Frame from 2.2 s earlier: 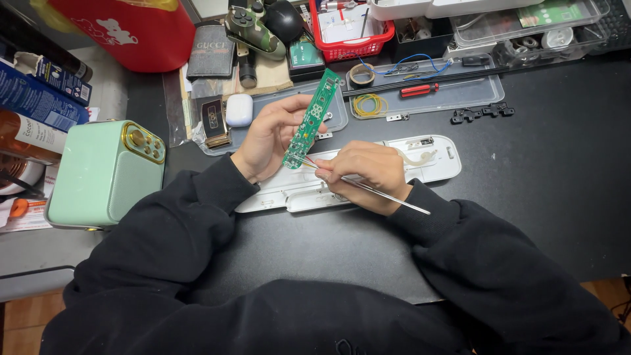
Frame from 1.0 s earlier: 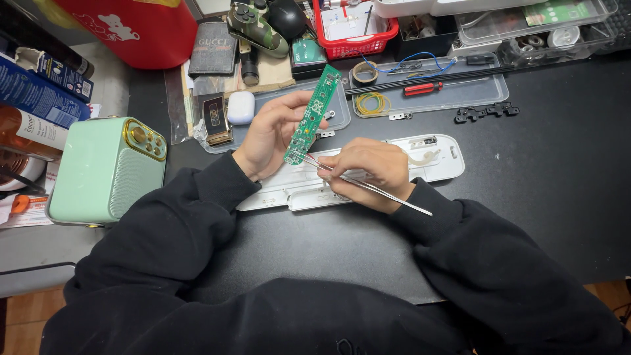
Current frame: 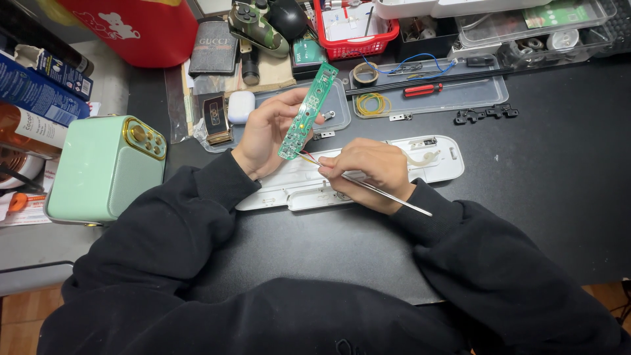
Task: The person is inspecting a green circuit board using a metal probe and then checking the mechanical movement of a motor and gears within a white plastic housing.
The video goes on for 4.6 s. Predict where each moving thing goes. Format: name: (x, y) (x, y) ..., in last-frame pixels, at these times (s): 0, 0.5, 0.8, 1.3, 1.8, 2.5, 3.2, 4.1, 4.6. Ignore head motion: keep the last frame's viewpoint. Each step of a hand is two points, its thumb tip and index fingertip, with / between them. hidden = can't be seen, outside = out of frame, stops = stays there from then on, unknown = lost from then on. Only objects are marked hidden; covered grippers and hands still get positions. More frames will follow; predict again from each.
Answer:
left hand: (295, 109)/(323, 94) (294, 108)/(321, 93) (296, 109)/(323, 93) (300, 112)/(326, 96) (299, 112)/(326, 96) (298, 111)/(325, 95) (299, 110)/(326, 95) (299, 113)/(326, 99) (310, 118)/(328, 99)

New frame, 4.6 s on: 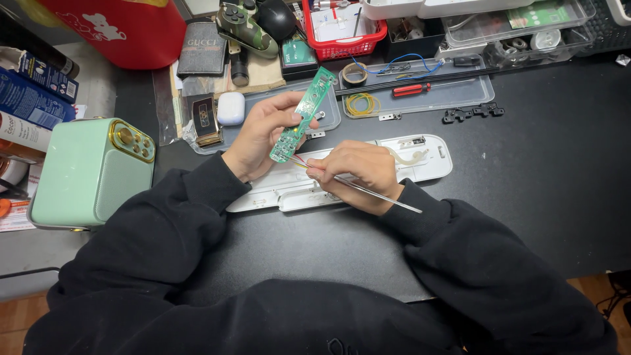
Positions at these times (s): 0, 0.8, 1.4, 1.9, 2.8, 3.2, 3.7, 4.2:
left hand: (299, 119)/(317, 100) (306, 119)/(321, 103) (309, 126)/(327, 110) (309, 127)/(327, 110) (303, 117)/(317, 98) (300, 113)/(312, 94) (298, 111)/(309, 88) (304, 112)/(312, 82)

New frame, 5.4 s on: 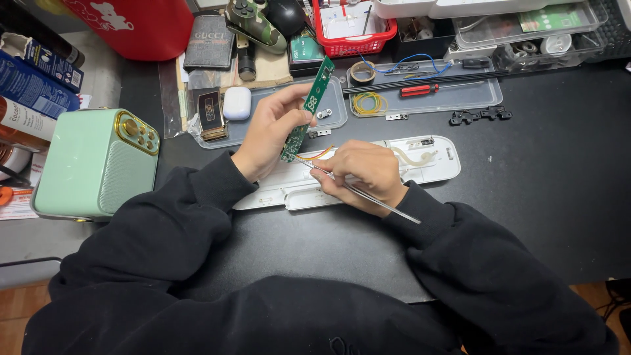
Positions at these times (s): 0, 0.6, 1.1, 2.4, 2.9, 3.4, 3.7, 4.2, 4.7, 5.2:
left hand: (311, 115)/(323, 84) (313, 115)/(324, 84) (312, 115)/(326, 84) (306, 108)/(320, 86) (301, 101)/(315, 85) stops
right hand: (315, 169)/(339, 187) (313, 171)/(342, 187) (314, 169)/(344, 186) (317, 170)/(345, 186) (319, 168)/(347, 183) (316, 169)/(345, 184) (318, 167)/(344, 185) (315, 170)/(343, 184) (311, 171)/(328, 180) (312, 169)/(327, 180)

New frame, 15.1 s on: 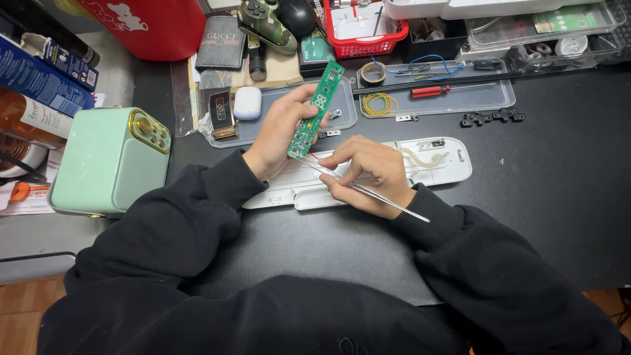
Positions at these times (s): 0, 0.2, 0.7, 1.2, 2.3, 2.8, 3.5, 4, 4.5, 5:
green circuit board: (317, 110) (316, 111) (315, 109) (314, 109) (305, 93) (333, 142) (313, 176) (318, 178) hidden hidden
long metal tweezers: (361, 188) (360, 188) (362, 188) (363, 185) (575, 44) (485, 59) (462, 92) (451, 102) stops
left hand: (316, 107)/(332, 91) (316, 107)/(332, 91) (314, 106)/(331, 87) (313, 106)/(328, 86) (302, 92)/(320, 66) (325, 154)/(355, 134) (300, 181)/(309, 176) (311, 188)/(315, 163) (329, 170)/(343, 165) (346, 166)/(348, 168)
right hand: (322, 174)/(343, 186) (319, 174)/(342, 186) (321, 172)/(343, 184) (323, 172)/(333, 178) (498, 33)/(541, 42) (488, 60)/(473, 64) (471, 88)/(463, 86) (379, 167)/(386, 181) (372, 168)/(383, 188) (368, 175)/(365, 182)

